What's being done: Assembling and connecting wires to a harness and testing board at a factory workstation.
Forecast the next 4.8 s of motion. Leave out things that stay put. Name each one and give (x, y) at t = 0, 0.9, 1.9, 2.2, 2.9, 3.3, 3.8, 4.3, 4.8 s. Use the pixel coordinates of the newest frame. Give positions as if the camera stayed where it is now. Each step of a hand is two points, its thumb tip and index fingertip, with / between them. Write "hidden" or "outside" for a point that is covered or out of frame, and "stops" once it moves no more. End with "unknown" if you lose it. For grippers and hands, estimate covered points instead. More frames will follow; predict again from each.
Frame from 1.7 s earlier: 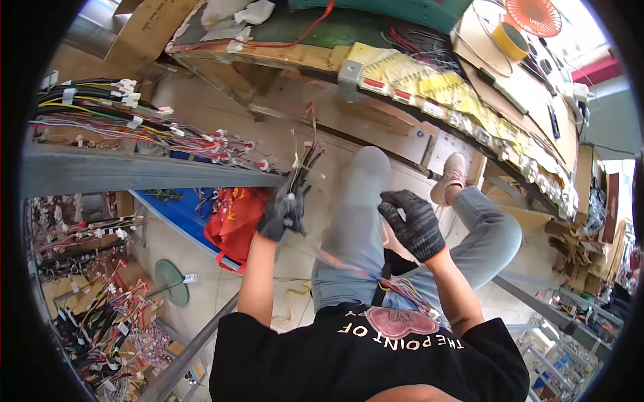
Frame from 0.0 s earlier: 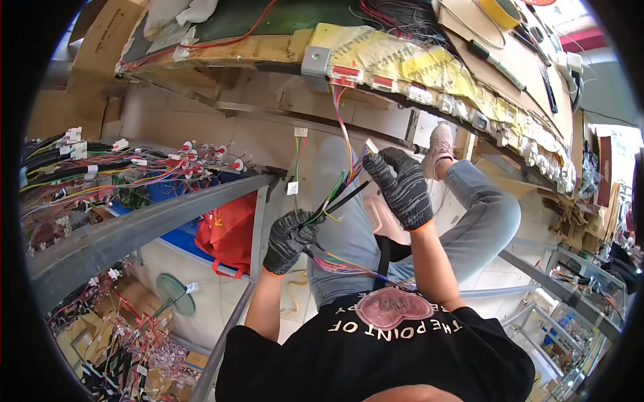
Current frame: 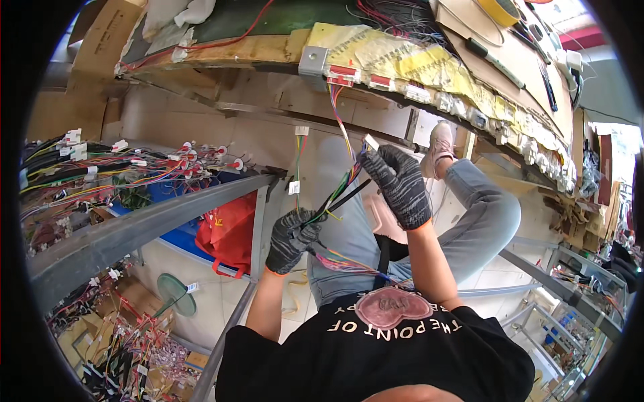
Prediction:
multicolored wire harness with connectors: (317, 246) (349, 237) (348, 219) (346, 217) (351, 217) (354, 221) (356, 224) (355, 225) (368, 230)
left hand: (308, 218)/(318, 214) (342, 211)/(351, 206) (351, 191)/(357, 191) (347, 190)/(353, 187) (349, 188)/(358, 185) (349, 189)/(361, 191) (349, 180)/(360, 182) (348, 184)/(359, 183) (358, 181)/(374, 175)
right hand: (371, 161)/(372, 157) (409, 117)/(376, 105) (380, 131)/(375, 126) (379, 117)/(378, 106) (377, 105)/(375, 98) (417, 107)/(401, 124) (413, 115)/(407, 125) (410, 107)/(404, 114) (433, 143)/(419, 136)

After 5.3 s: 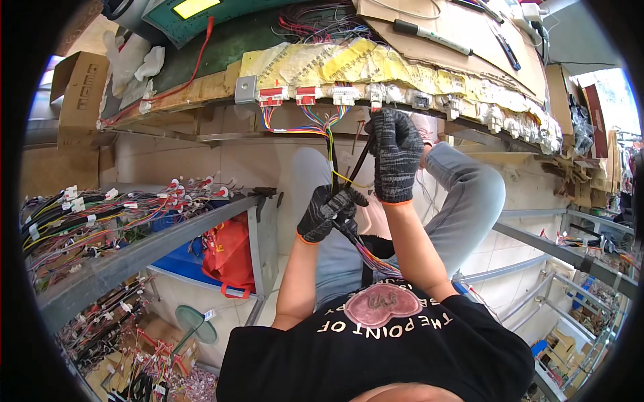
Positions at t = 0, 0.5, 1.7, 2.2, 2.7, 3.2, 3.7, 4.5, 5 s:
multicolored wire harness with connectors: (349, 231) (355, 239) (363, 215) (441, 277) (433, 231) (432, 220) (445, 208) (446, 175) (461, 186)
left hand: (347, 191)/(360, 200) (350, 199)/(354, 211) (410, 258)/(415, 253) (447, 285)/(450, 273) (420, 244)/(412, 241) (420, 237)/(428, 221) (422, 178)/(422, 178) (429, 140)/(430, 136) (436, 141)/(441, 124)
right hand: (382, 115)/(374, 119) (393, 141)/(384, 140) (418, 117)/(414, 118) (504, 266)/(472, 238) (462, 211)/(470, 203) (477, 194)/(476, 191) (492, 169)/(475, 160) (482, 143)/(471, 133) (498, 231)/(495, 221)

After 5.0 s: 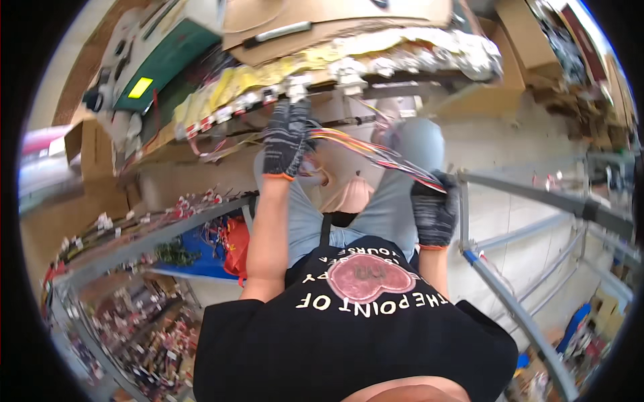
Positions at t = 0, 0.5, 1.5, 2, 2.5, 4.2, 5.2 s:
multicolored wire harness with connectors: (357, 147) (336, 185) (324, 144) (340, 149) (350, 157) (346, 155) (392, 207)
left hand: (305, 117)/(302, 101) (389, 183)/(387, 173) (347, 101)/(367, 112) (365, 133)/(365, 134) (360, 124)/(361, 126) (364, 133)/(357, 113) (474, 196)/(475, 188)
right hand: (443, 183)/(437, 173) (416, 187)/(419, 184) (385, 91)/(392, 82) (385, 82)/(391, 81) (429, 152)/(428, 154) (459, 159)/(442, 149) (399, 226)/(393, 213)

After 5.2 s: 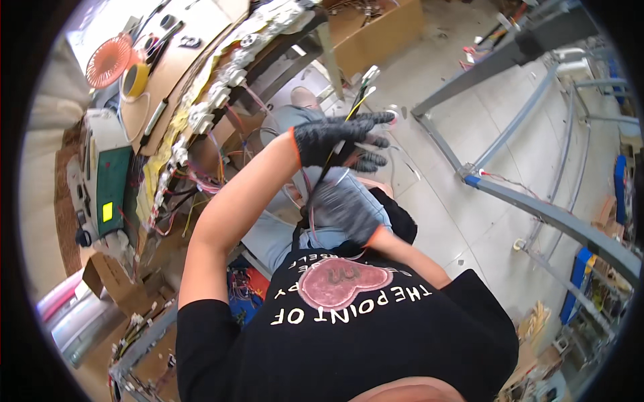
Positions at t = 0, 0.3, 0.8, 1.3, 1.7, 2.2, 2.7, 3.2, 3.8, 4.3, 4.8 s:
multicolored wire harness with connectors: (314, 191) (315, 181) (297, 157) (294, 141) (285, 134) (274, 130) (267, 134) (258, 129) stops
left hand: (378, 131)/(391, 120) (368, 117)/(379, 118) (343, 114)/(323, 83) (324, 127)/(331, 120) (312, 122)/(327, 109) (302, 114)/(319, 101) (307, 101)/(320, 88) (298, 99)/(335, 100) (311, 82)/(340, 93) (296, 89)/(296, 78) (307, 99)/(302, 92)
right hand: (342, 203)/(332, 193) (390, 103)/(342, 108) (352, 66)/(335, 64) (372, 34)/(365, 35) (352, 23)/(342, 26) (338, 19)/(337, 36) (312, 50)/(304, 50) (311, 28)/(304, 40) (304, 50)/(300, 54) (297, 43)/(296, 49) (300, 38)/(304, 42)

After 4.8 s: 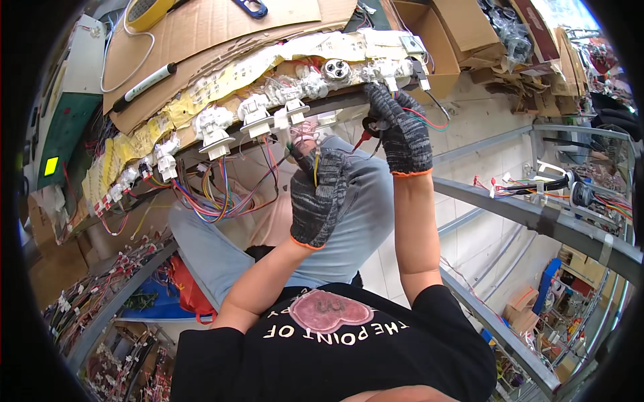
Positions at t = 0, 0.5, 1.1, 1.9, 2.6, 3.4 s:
multicolored wire harness with connectors: (274, 176) (274, 175) (267, 185) (249, 188) (245, 199) (221, 195)
left hand: (346, 168)/(343, 155) (330, 168)/(337, 163) (343, 161)/(343, 160) (330, 160)/(330, 128) (351, 171)/(347, 135) (172, 196)/(170, 188)
right hand: (374, 91)/(374, 98) (374, 91)/(380, 101) (414, 131)/(422, 122) (364, 113)/(361, 89) (334, 79)/(345, 51) (384, 62)/(383, 35)

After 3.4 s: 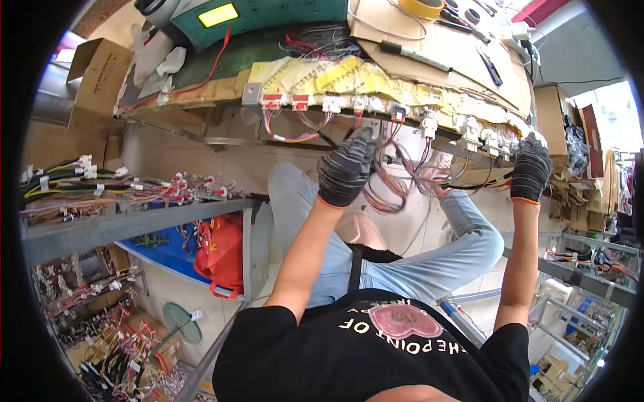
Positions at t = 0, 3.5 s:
multicolored wire harness with connectors: (397, 176) (330, 258)
left hand: (365, 149)/(368, 141) (327, 263)/(331, 250)
right hand: (531, 149)/(535, 134) (354, 241)/(351, 227)

